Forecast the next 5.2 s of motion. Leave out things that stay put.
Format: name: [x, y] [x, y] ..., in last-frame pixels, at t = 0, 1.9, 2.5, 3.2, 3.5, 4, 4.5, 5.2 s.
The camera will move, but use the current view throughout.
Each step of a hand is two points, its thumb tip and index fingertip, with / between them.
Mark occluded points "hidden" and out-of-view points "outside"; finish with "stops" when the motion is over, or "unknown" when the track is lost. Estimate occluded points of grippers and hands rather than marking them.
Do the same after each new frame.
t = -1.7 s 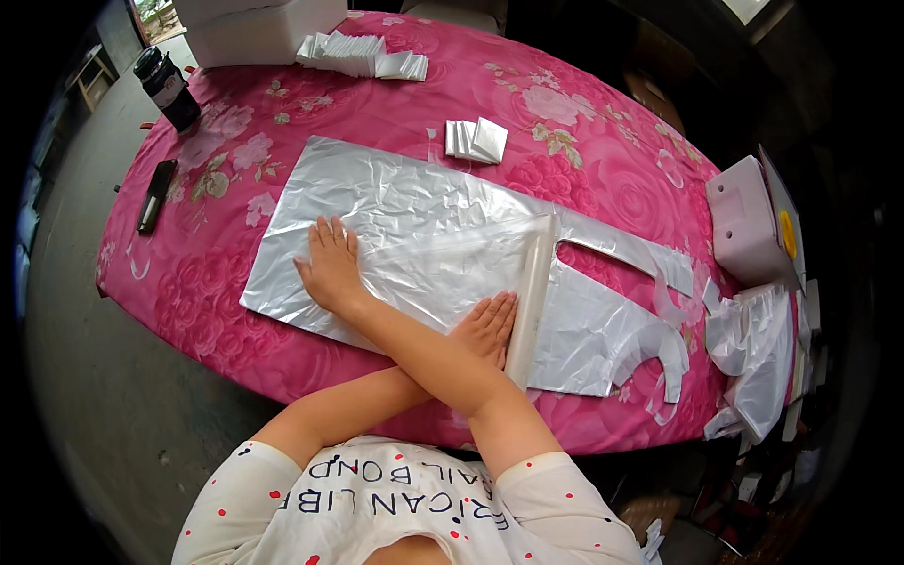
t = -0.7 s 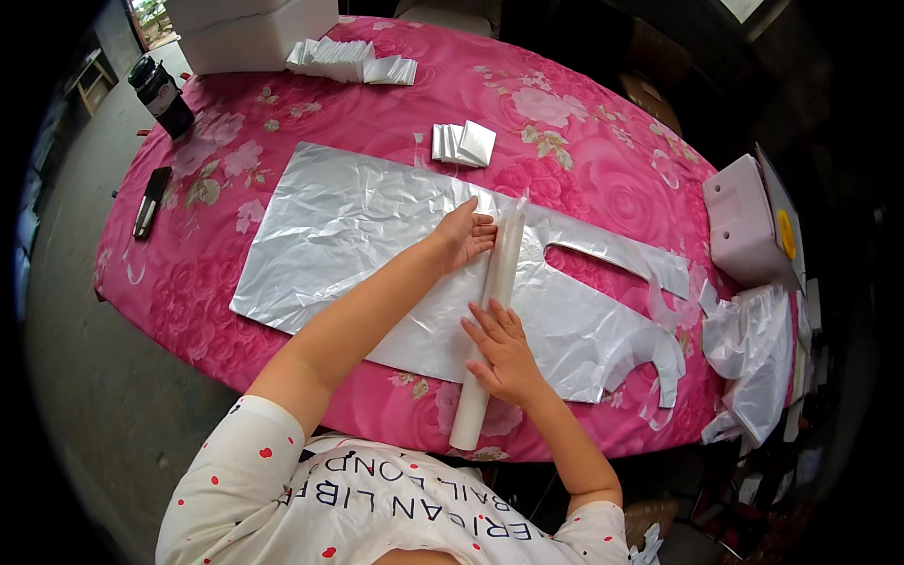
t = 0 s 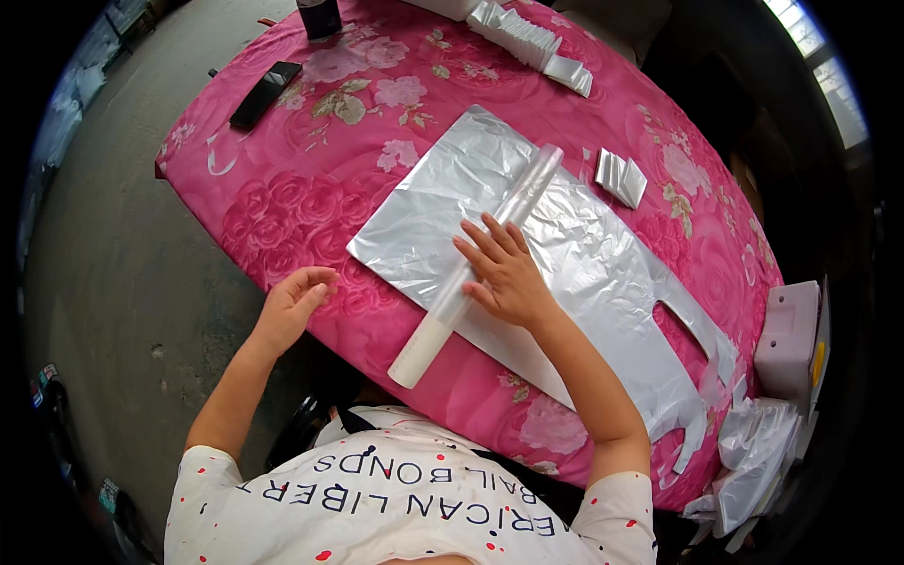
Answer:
long white tube: [473, 266] [459, 346] [440, 359] [487, 380] [537, 325] [540, 311] [658, 338] [606, 258]
thin translucent plastic apron: [473, 233] [511, 319] [497, 330] [556, 312] [549, 309] [560, 305] [556, 319] [542, 325]
left hand: [325, 286]/[336, 274] [424, 380]/[423, 386] [399, 410]/[397, 403] [390, 392]/[400, 363] [504, 347]/[535, 317] [485, 422]/[527, 380] [492, 430]/[533, 385] [479, 432]/[515, 405]
right hand: [461, 282]/[460, 238] [577, 258]/[575, 250] [553, 295]/[554, 302] [630, 269]/[628, 276] [611, 256]/[610, 262] [603, 289]/[608, 268] [649, 366]/[668, 342] [618, 290]/[624, 260]

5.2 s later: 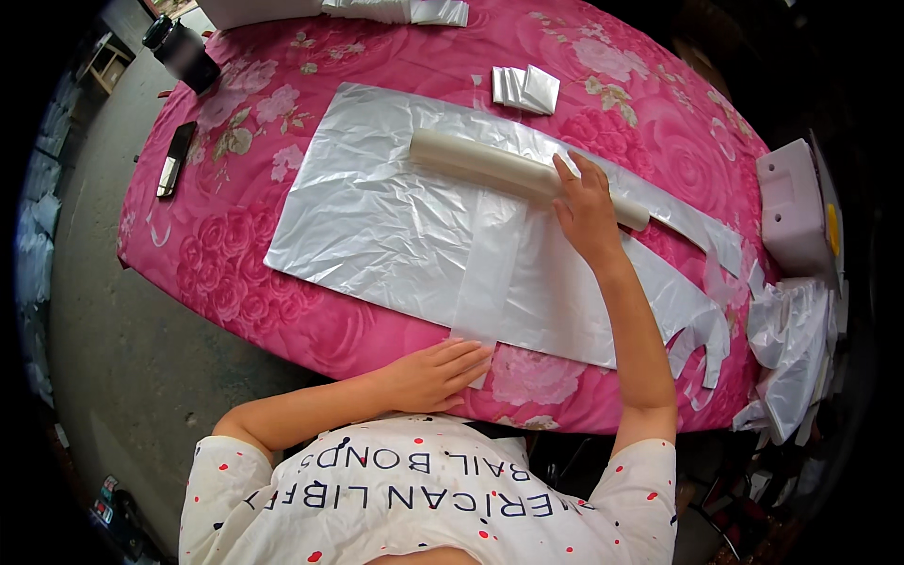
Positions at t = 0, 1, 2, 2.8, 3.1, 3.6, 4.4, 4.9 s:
thin translucent plastic apron: [489, 271] [481, 322] [499, 263] [494, 243] [502, 254] [498, 260] [353, 394] [543, 85]
left hand: [459, 402]/[485, 364] [458, 320]/[485, 280] [470, 286]/[493, 251] [475, 245]/[461, 201] [511, 289]/[499, 219] [508, 291]/[484, 215] [361, 403]/[360, 402] [389, 369]/[395, 347]
right hand: [558, 206]/[551, 172] [505, 306]/[495, 291] [523, 263]/[508, 242] [512, 247]/[511, 266] [511, 247]/[512, 267] [504, 252]/[518, 232] [359, 386]/[351, 371] [550, 91]/[549, 94]

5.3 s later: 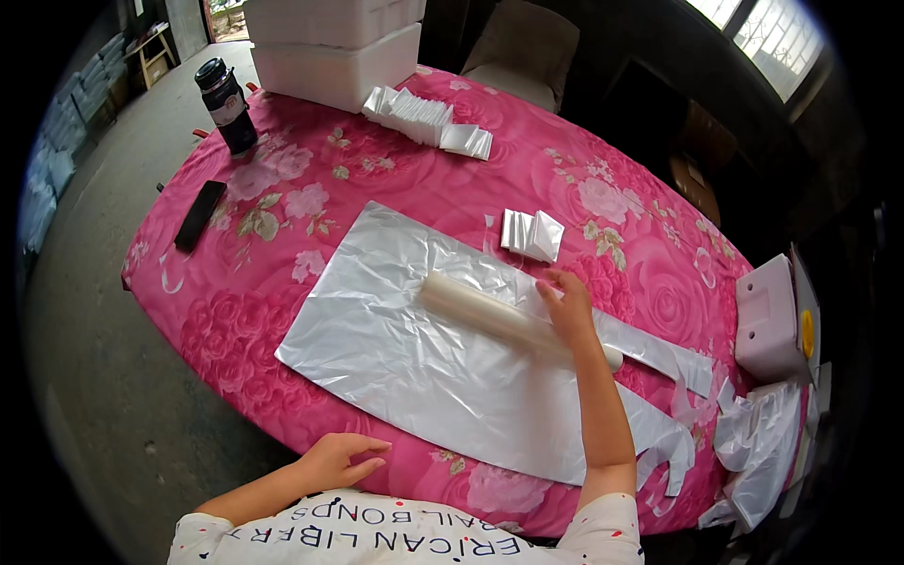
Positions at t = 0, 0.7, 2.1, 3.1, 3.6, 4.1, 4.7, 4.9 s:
long white tube: [520, 322] [530, 404] [546, 413] [546, 416] [546, 416] [546, 414] [550, 423] [547, 424]
thin translucent plastic apron: [466, 353] [466, 353] [486, 339] [487, 368] [501, 371] [453, 341] [468, 353] [466, 353]
left hand: [380, 465]/[388, 448] [521, 460]/[538, 410] [538, 466]/[561, 423] [485, 413]/[484, 408] [474, 401]/[472, 400] [355, 323]/[356, 319] [521, 428]/[548, 401] [519, 429]/[538, 396]
right hand: [538, 285]/[549, 272] [575, 432]/[602, 411] [669, 442]/[674, 440] [497, 457]/[527, 427] [668, 454]/[671, 446] [503, 502]/[521, 500] stops

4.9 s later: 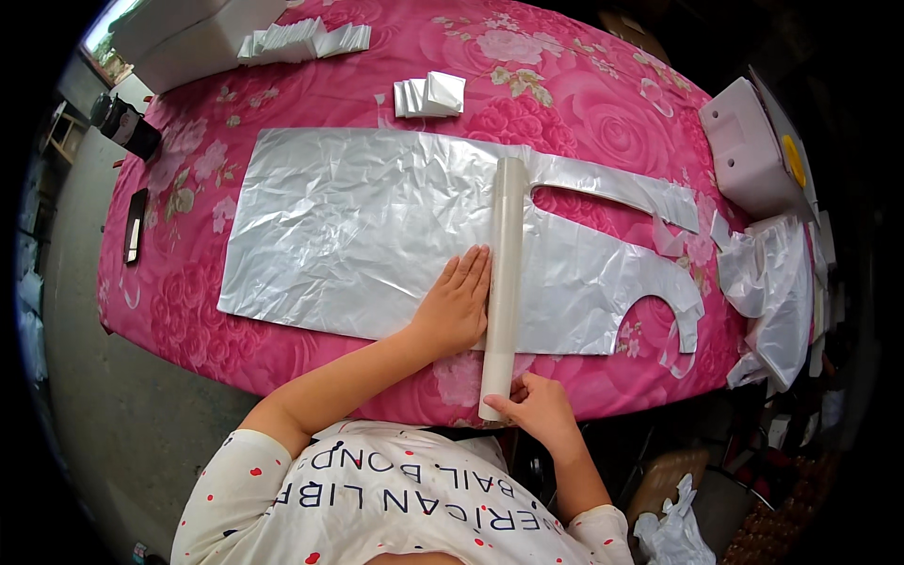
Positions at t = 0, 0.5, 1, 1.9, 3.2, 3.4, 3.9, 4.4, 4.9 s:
long white tube: [504, 288] [504, 288] [504, 288] [504, 288] [507, 293] [502, 294] [406, 272] [367, 273] [321, 269]
thin translucent plastic apron: [393, 236] [391, 231] [386, 229] [372, 234] [380, 234] [367, 223] [330, 225] [297, 228] [277, 231]
left hand: [479, 304]/[488, 260] [482, 305]/[486, 262] [484, 307]/[490, 262] [393, 272]/[377, 221] [336, 211]/[343, 175] [421, 232]/[405, 193] [298, 257]/[293, 231] [224, 290]/[211, 270] [239, 263]/[221, 244]
right hand: [489, 396]/[512, 391] [563, 167]/[535, 165] [718, 159]/[711, 129] [437, 185]/[405, 191] [499, 323]/[512, 272] [497, 329]/[505, 275] [336, 390]/[313, 350] [371, 328]/[356, 279] [322, 294]/[315, 252]

